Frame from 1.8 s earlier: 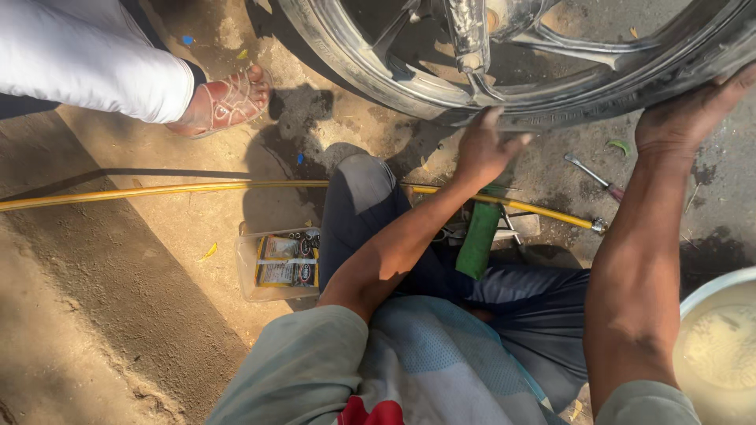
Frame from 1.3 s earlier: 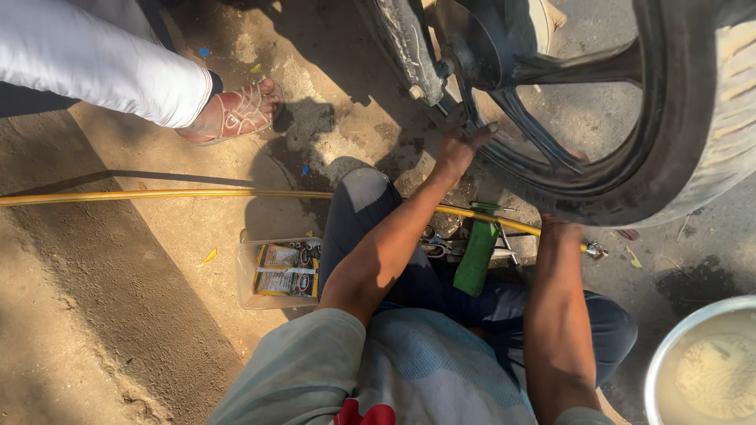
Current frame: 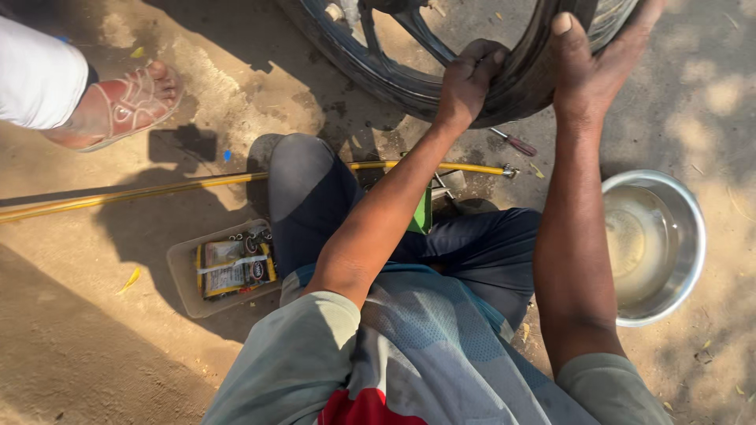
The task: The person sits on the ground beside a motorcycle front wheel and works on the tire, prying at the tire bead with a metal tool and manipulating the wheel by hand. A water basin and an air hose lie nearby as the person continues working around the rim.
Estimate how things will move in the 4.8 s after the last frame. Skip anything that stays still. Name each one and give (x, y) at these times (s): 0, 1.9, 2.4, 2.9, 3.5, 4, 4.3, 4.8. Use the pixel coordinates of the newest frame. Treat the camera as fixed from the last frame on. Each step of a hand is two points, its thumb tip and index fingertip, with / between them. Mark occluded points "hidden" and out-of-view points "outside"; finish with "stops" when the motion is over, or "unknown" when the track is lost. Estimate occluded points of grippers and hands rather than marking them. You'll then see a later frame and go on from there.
motorcycle front wheel: (484, 47) (479, 76) (477, 98) (487, 45) (474, 41) (474, 41) (474, 41) (485, 39)
green-handled valve tool: hidden hidden hidden hidden hidden (420, 150) (416, 103) (420, 93)
left hand: (500, 51)/(509, 56) (505, 75)/(504, 70) (497, 79)/(488, 91) (495, 90)/(495, 67) (456, 103)/(460, 94) (430, 163)/(423, 168) (430, 117)/(433, 120) (438, 108)/(439, 115)

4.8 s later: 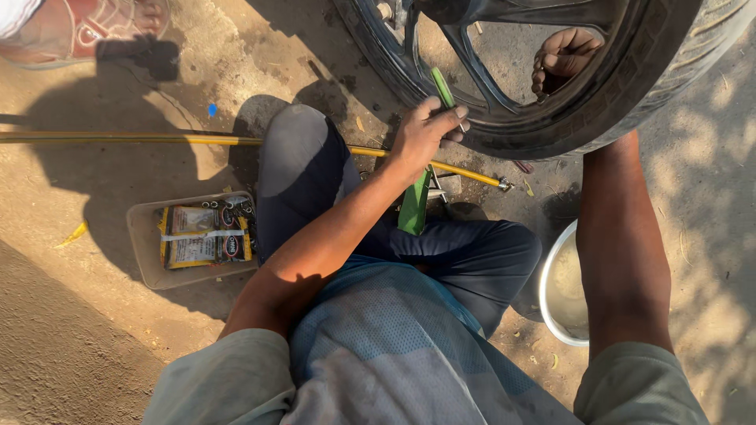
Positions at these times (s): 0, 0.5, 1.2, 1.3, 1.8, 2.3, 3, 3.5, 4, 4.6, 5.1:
motorcycle front wheel: (543, 59) (526, 54) (520, 47) (527, 45) (550, 50) (544, 47) (542, 44) (544, 37) (543, 36) (462, 89) (472, 89)
green-handled valve tool: (444, 91) (404, 95) (454, 60) (470, 52) (505, 69) (502, 71) (509, 76) (507, 75) (508, 77) (519, 77) (515, 86)
left hand: (461, 112)/(458, 118) (421, 111)/(423, 111) (473, 75)/(479, 79) (492, 67)/(496, 73) (522, 82)/(526, 93) (516, 76)/(519, 74) (513, 65)/(515, 79) (513, 62)/(509, 79) (506, 58)/(506, 76) (520, 48)/(519, 67) (503, 49)/(510, 59)
right hand: (544, 57)/(549, 61) (531, 95)/(531, 91) (539, 98)/(529, 110) (539, 92)/(529, 110) (535, 96)/(527, 102) (535, 101)/(535, 112) (526, 103)/(516, 108) (521, 101)/(517, 110) (523, 102)/(519, 112) (515, 96)/(508, 107) (519, 89)/(514, 107)

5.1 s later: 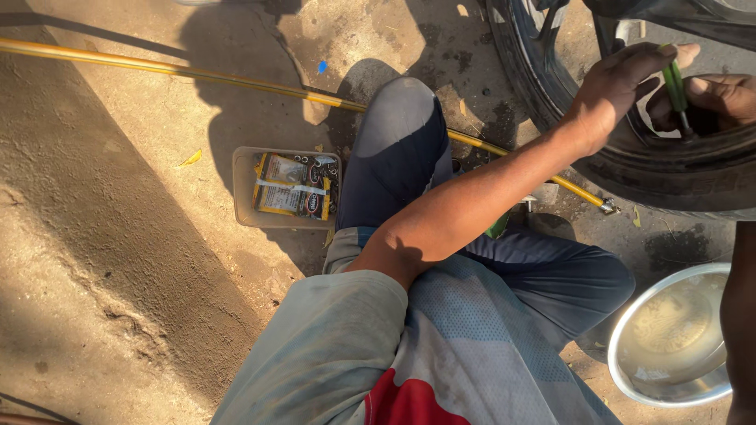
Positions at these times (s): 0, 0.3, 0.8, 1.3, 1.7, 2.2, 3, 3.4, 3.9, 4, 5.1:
motorcycle front wheel: (638, 94) (746, 88) outside (754, 157) (754, 157) (754, 157) (703, 125) (738, 108) (713, 114) (713, 121) (721, 134)
yellow air hose: (319, 98) (319, 98) (319, 98) (333, 105) (331, 20) (289, 162) (302, 133) (318, 147) (300, 152) (300, 152) (312, 154)
green-handled valve tool: (676, 93) (665, 98) (670, 92) (669, 125) (667, 151) (666, 180) hidden hidden hidden hidden hidden
left hand: (677, 45)/(678, 58) (667, 60)/(662, 76) (595, 70)/(605, 77) (493, 149)/(493, 142) (506, 124)/(506, 120) (448, 236)/(463, 198) (627, 94)/(660, 57) (645, 120)/(658, 84) (638, 121)/(657, 77) (639, 120)/(657, 78) (648, 124)/(664, 78)
right hand: (680, 98)/(664, 119) (685, 87)/(660, 109) (661, 108)/(645, 115) (640, 163)/(629, 163) (616, 209)/(617, 205) (600, 233)/(607, 215) (750, 111)/outside outside (747, 111)/outside (746, 118)/outside outside

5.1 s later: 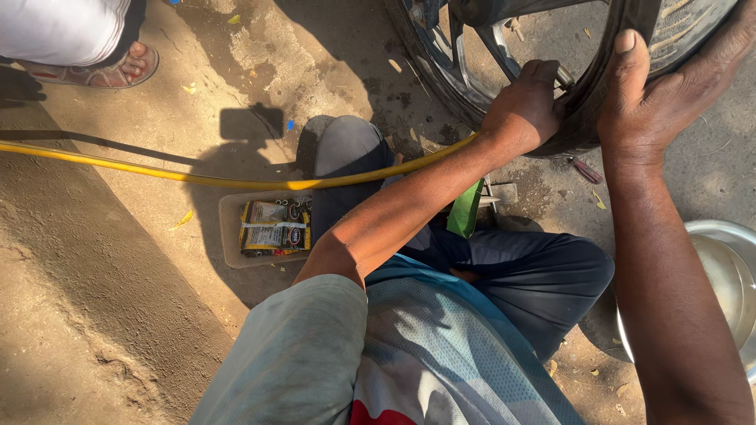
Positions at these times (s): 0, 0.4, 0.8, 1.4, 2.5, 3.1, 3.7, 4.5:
left hand: (554, 105)/(551, 68) (550, 103)/(552, 68) (552, 103)/(552, 71) (550, 102)/(552, 71) (545, 100)/(552, 70) (558, 102)/(552, 69) (555, 101)/(553, 64) (533, 89)/(555, 41)
right hand: (617, 60)/(745, 4) (619, 61)/(752, 7) (622, 56)/outside (623, 60)/outside (629, 55)/outside (629, 61)/outside (627, 56)/outside (630, 60)/outside

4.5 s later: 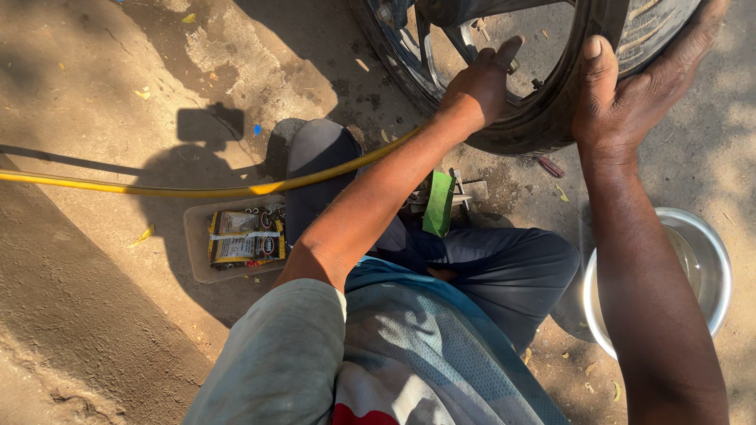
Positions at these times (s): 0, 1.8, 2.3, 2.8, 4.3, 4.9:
motorcycle front wheel: (520, 59) hidden hidden (507, 44) (516, 68) (516, 68)
yellow air hose: (260, 189) hidden (192, 189) (205, 186) (214, 180) (214, 180)
pressure gauge with brown hose: hidden outside outside hidden outside (268, 214)

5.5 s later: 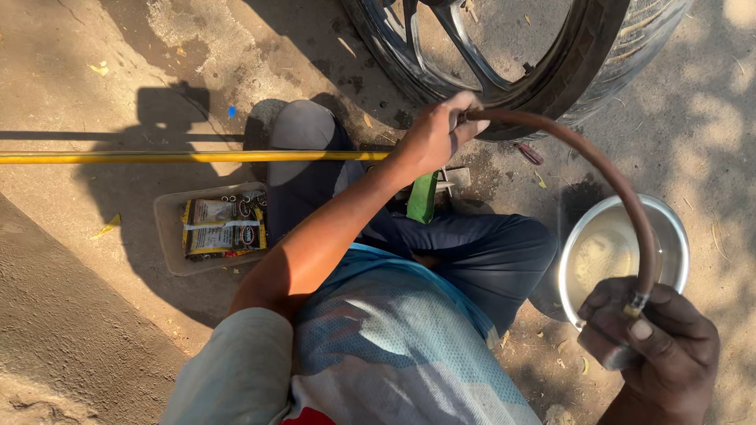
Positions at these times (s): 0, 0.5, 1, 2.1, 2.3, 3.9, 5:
yellow air hose: (213, 156) (213, 156) (213, 156) (213, 156) (213, 156) (218, 204) (234, 203)
pressure gauge with brown hose: (632, 277) (631, 128) (595, 144) (492, 179) (491, 179) (477, 309) (477, 309)
left hand: (477, 127)/(471, 120) (536, 59)/(550, 59) (539, 82)/(548, 65) (502, 106)/(505, 94) (497, 106)/(498, 95) (460, 122)/(478, 80) (499, 101)/(513, 46)
right hand: (639, 319)/(623, 286) (641, 116)/(619, 104) (587, 139)/(584, 123) (490, 145)/(477, 143) (487, 152)/(476, 154) outside (613, 77)/(669, 25)

